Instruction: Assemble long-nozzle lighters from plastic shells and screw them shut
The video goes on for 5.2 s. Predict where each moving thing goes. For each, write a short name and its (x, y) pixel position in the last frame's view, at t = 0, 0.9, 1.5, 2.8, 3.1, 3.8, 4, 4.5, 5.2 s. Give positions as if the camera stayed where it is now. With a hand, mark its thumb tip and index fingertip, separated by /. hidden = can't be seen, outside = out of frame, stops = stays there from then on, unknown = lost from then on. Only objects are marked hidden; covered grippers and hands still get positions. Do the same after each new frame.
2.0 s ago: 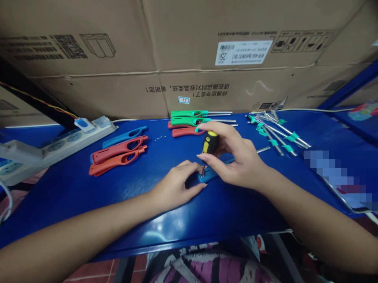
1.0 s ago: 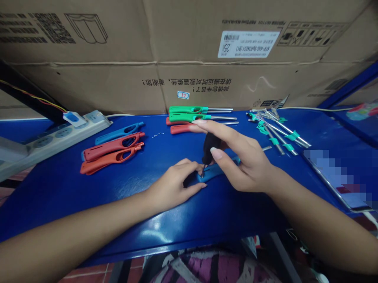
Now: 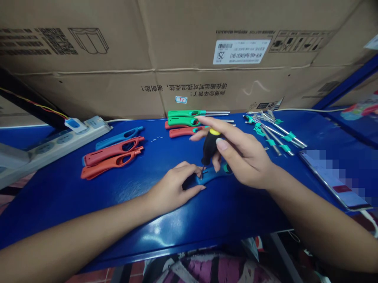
black and yellow screwdriver: (210, 147) (211, 149) (213, 152) (214, 156) (212, 155) (208, 153) (220, 154) (205, 149) (206, 160)
right hand: (221, 145)/(199, 122) (219, 148)/(198, 127) (220, 149)/(200, 131) (218, 168)/(194, 137) unknown

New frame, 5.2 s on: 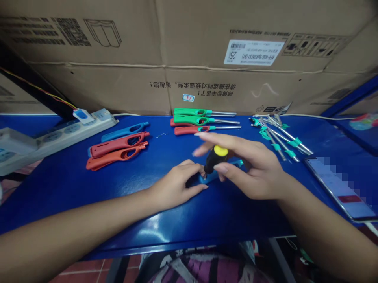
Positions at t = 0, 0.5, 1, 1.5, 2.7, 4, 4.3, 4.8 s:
black and yellow screwdriver: (215, 159) (227, 157) (219, 153) (223, 154) (218, 153) (218, 153) (220, 155) (218, 157)
right hand: (216, 171)/(200, 143) (218, 161)/(208, 143) (224, 158)/(206, 131) (219, 156)/(209, 138) (223, 151)/(208, 131) (213, 160)/(203, 137) (227, 149)/(209, 133) (218, 160)/(206, 138)

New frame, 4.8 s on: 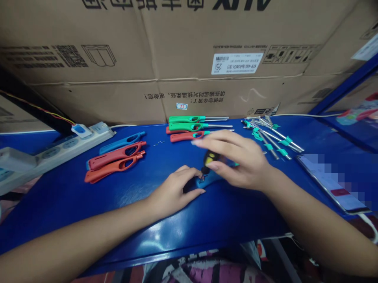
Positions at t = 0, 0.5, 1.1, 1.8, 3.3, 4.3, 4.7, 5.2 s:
black and yellow screwdriver: (209, 161) (205, 162) (201, 164) hidden (254, 132) (265, 132) stops
blue long-nozzle lighter: (210, 178) (209, 178) (205, 181) (215, 185) (212, 127) (232, 124) (226, 125) (226, 125)
left hand: (204, 191)/(203, 181) (204, 191)/(204, 178) (204, 190)/(205, 177) (203, 190)/(203, 177) (179, 136)/(182, 130) (188, 136)/(189, 125) stops
right hand: (208, 164)/(196, 145) (214, 158)/(196, 148) (209, 168)/(189, 153) (205, 169)/(188, 153) (244, 136)/(238, 135) (220, 140)/(213, 130) (218, 142)/(211, 133) (217, 143)/(211, 133)

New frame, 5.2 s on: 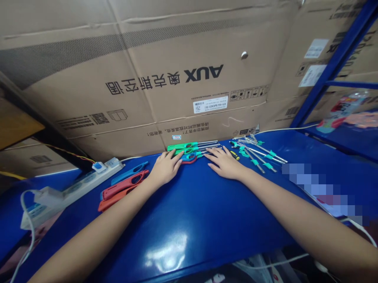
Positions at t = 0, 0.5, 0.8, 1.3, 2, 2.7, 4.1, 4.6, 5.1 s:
blue plastic shell half: (129, 174) (129, 174) (128, 174) (125, 175) (182, 183) (194, 176) (194, 184) (187, 187) (187, 186)
blue plastic shell cover half: (130, 171) (130, 171) (128, 172) (125, 173) (182, 178) (194, 170) (188, 174) stops
metal nozzle tube with wires: hidden hidden hidden hidden hidden hidden hidden (210, 152) (203, 178)
left hand: (181, 160)/(183, 152) (183, 160)/(183, 150) (158, 151)/(156, 143) (138, 173)/(138, 167) (185, 178)/(187, 176) (184, 185)/(183, 170) (178, 189)/(184, 186) (170, 189)/(176, 185) (179, 184)/(184, 180)
right hand: (209, 164)/(204, 156) (209, 164)/(204, 156) (211, 163)/(206, 161) (210, 164)/(205, 163) (197, 186)/(190, 179) (209, 166)/(210, 169) unknown

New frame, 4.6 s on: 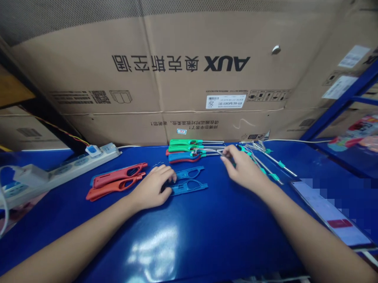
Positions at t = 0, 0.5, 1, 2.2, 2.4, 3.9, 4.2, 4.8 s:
metal nozzle tube with wires: (217, 153) (207, 180) (209, 185) (206, 182) (206, 182) (209, 189) stops
left hand: (168, 187)/(175, 183) (179, 183)/(184, 179) (180, 185)/(187, 181) (180, 183)/(186, 178) (180, 183)/(186, 178) (183, 187)/(188, 184) stops
right hand: (224, 158)/(224, 157) (210, 184)/(209, 182) (211, 189)/(215, 188) (213, 186)/(203, 182) (213, 185)/(202, 183) (212, 190)/(204, 189) (213, 191)/(208, 192) (214, 189)/(218, 194)

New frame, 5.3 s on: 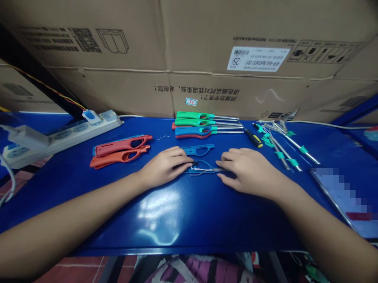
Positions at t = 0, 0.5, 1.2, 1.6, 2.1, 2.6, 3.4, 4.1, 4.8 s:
metal nozzle tube with wires: (220, 170) (218, 172) (222, 172) (225, 173) (225, 173) (225, 172) (227, 171) (227, 175) (234, 171)
left hand: (191, 166)/(197, 163) (194, 168)/(200, 165) (193, 176)/(199, 168) (194, 178)/(199, 168) (192, 178)/(200, 166) (191, 177)/(200, 162) (193, 176)/(204, 168) (193, 178)/(204, 165) (188, 177)/(202, 167)
right hand: (219, 173)/(220, 170) (209, 174)/(206, 167) (207, 174)/(207, 175) (208, 176)/(208, 176) (211, 178)/(210, 178) (211, 178)/(210, 178) (210, 167)/(209, 168) (210, 168)/(209, 171) (265, 136)/(264, 133)

